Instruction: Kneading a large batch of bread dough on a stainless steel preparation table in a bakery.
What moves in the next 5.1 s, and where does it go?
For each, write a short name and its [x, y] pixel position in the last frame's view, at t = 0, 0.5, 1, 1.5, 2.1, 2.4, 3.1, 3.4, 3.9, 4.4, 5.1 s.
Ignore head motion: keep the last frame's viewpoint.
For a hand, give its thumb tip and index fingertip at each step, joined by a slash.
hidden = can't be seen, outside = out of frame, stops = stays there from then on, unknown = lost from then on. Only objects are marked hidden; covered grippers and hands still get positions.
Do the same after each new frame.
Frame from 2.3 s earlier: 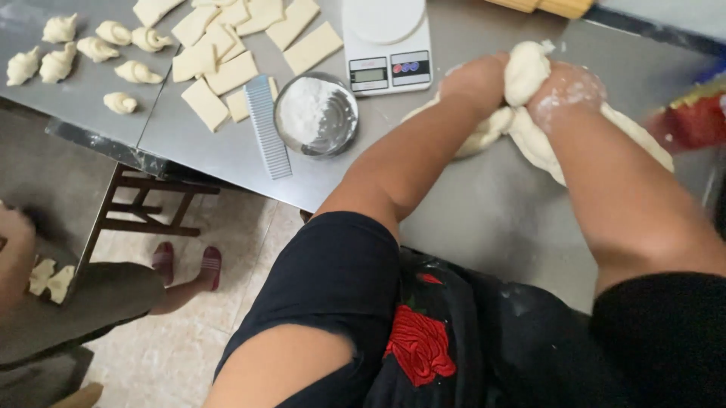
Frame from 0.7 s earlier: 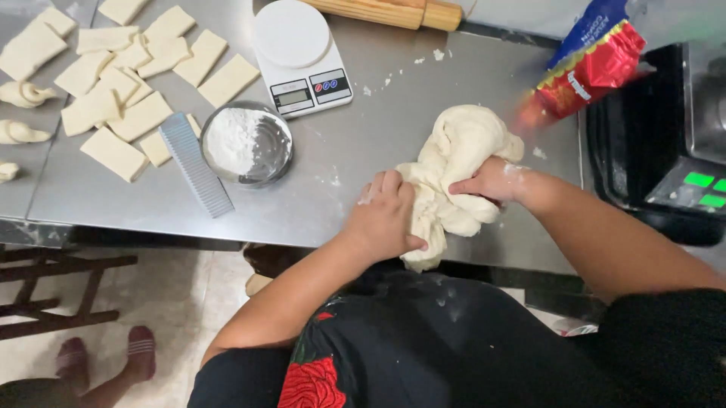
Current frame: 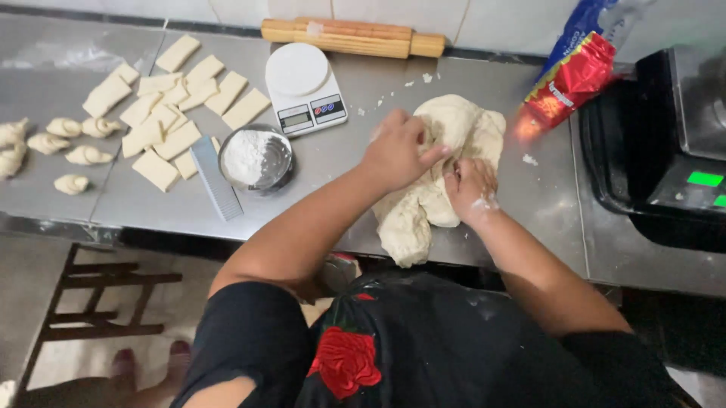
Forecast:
large mass of bread dough: [437, 170] [459, 170] [447, 180] [430, 207] [433, 175] [445, 150] [421, 207] [427, 184] [417, 136] [406, 185] [423, 151]
left hand: [446, 153]/[421, 147] [512, 110]/[489, 87] [489, 122]/[478, 102] [421, 253]/[464, 194] [455, 130]/[465, 92] [442, 82]/[452, 77] [396, 243]/[436, 154] [418, 185]/[440, 121] [410, 101]/[411, 94] [403, 174]/[395, 116] [404, 150]/[400, 110]
right hand: [446, 174]/[458, 173] [450, 210]/[459, 187] [463, 204]/[476, 186] [437, 227]/[449, 153] [456, 143]/[476, 100] [462, 102]/[470, 89] [409, 256]/[428, 168] [416, 209]/[447, 130] [422, 148]/[432, 97] [402, 188]/[420, 128] [413, 149]/[413, 108]

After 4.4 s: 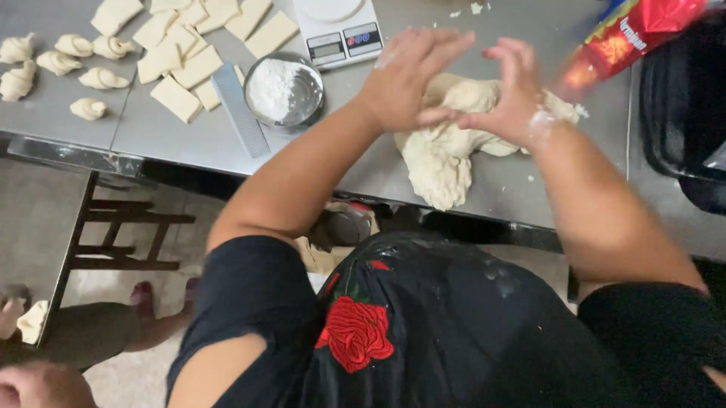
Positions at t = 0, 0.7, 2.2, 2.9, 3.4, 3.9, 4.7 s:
large mass of bread dough: [459, 134] [473, 97] [471, 90] [474, 104] [483, 111] [459, 114] [449, 104]
left hand: [460, 120]/[461, 49] [453, 95]/[452, 47] [443, 129]/[448, 55] [432, 128]/[434, 109] [433, 131]/[405, 112] [423, 101]/[405, 99] [464, 52]/[457, 12]
right hand: [454, 136]/[483, 67] [461, 95]/[468, 45] [462, 106]/[452, 64] [468, 130]/[469, 114] [554, 69]/[570, 78] [426, 158]/[437, 110] [462, 50]/outside

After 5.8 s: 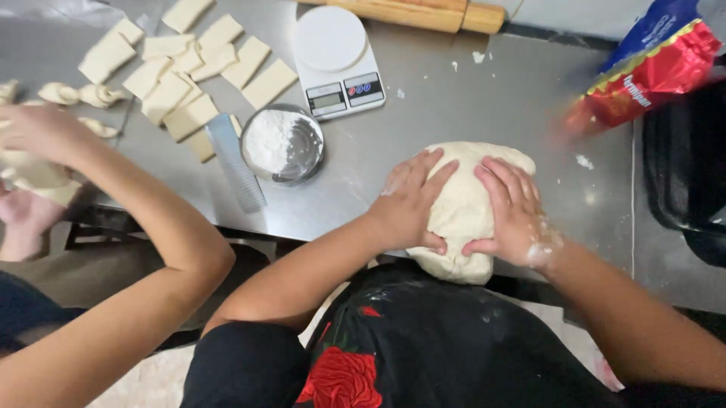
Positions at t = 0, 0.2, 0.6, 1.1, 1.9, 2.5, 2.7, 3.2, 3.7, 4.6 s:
large mass of bread dough: [465, 206] [459, 180] [449, 146] [482, 191] [459, 154] [474, 192] [465, 207] [469, 179] [461, 101] [481, 181]
left hand: [449, 253]/[455, 157] [451, 198]/[453, 111] [429, 65]/[435, 44] [441, 213]/[455, 176] [459, 150]/[463, 70] [445, 232]/[460, 207] [472, 182]/[475, 121] [470, 212]/[465, 145] [464, 92]/[455, 39] [497, 131]/[491, 94]
right hand: [463, 248]/[478, 165] [458, 182]/[475, 113] [453, 84]/[474, 31] [488, 203]/[512, 174] [460, 148]/[493, 75] [501, 208]/[508, 185] [453, 202]/[475, 137] [470, 178]/[479, 145] [470, 101]/[482, 65] [475, 184]/[490, 131]

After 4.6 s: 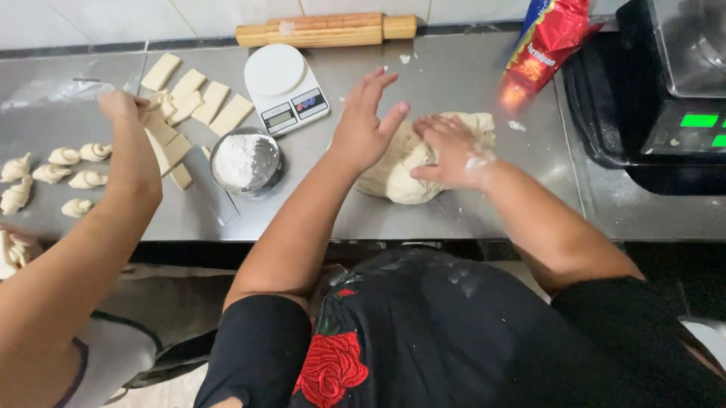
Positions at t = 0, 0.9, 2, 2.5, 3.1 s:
large mass of bread dough: [417, 159] [412, 177] [418, 158] [460, 154] [446, 167]
left hand: [402, 107]/[395, 79] [394, 184]/[378, 155] [387, 168]/[380, 157] [425, 187]/[415, 146] [429, 187]/[391, 144]
right hand: [411, 162]/[414, 114] [449, 78]/[410, 88] [461, 129]/[422, 121] [516, 149]/[502, 107] [467, 174]/[472, 113]

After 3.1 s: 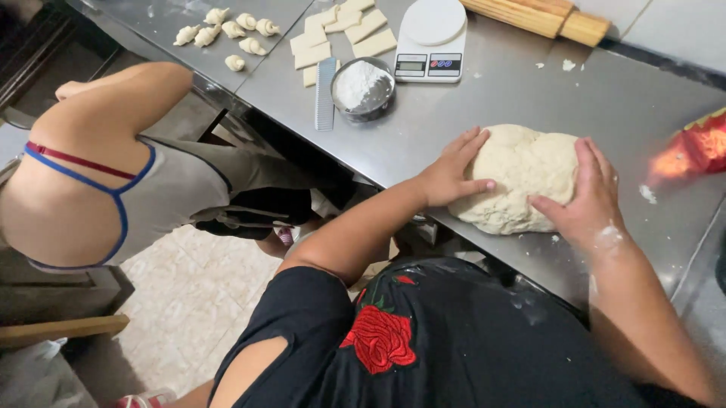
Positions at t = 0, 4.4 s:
large mass of bread dough: [522, 179] [470, 168]
left hand: [492, 186]/[485, 131] [226, 400]/[228, 402]
right hand: [538, 197]/[584, 143] [449, 299]/[463, 291]

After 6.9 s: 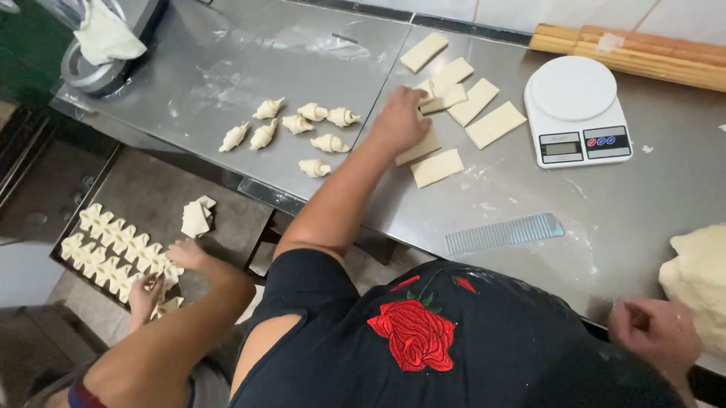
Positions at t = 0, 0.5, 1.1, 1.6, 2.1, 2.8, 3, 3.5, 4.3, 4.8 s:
flat dough rectangle: [417, 94] [418, 97] [368, 65] stops
flat dough rectangle: [403, 129] [403, 129] [403, 129] [401, 127] [361, 78] [364, 71] stops
pair of flat dough rectangles: [447, 86] [447, 86] [447, 86] [447, 86] [447, 86] [449, 83] [447, 70] [341, 66] stops
flat dough rectangle: [423, 51] [423, 51] [423, 51] [423, 51] [423, 51] [423, 51] [423, 51] [423, 51] [387, 12] [340, 37]
left hand: [427, 122]/[427, 97] [426, 114]/[407, 101] [360, 62]/[353, 52] [414, 130]/[409, 118] [362, 62]/[349, 48] [452, 97]/[436, 82] [442, 78]/[439, 62] [342, 49]/[328, 34] [396, 12]/[386, 12] [491, 89]/[476, 64]

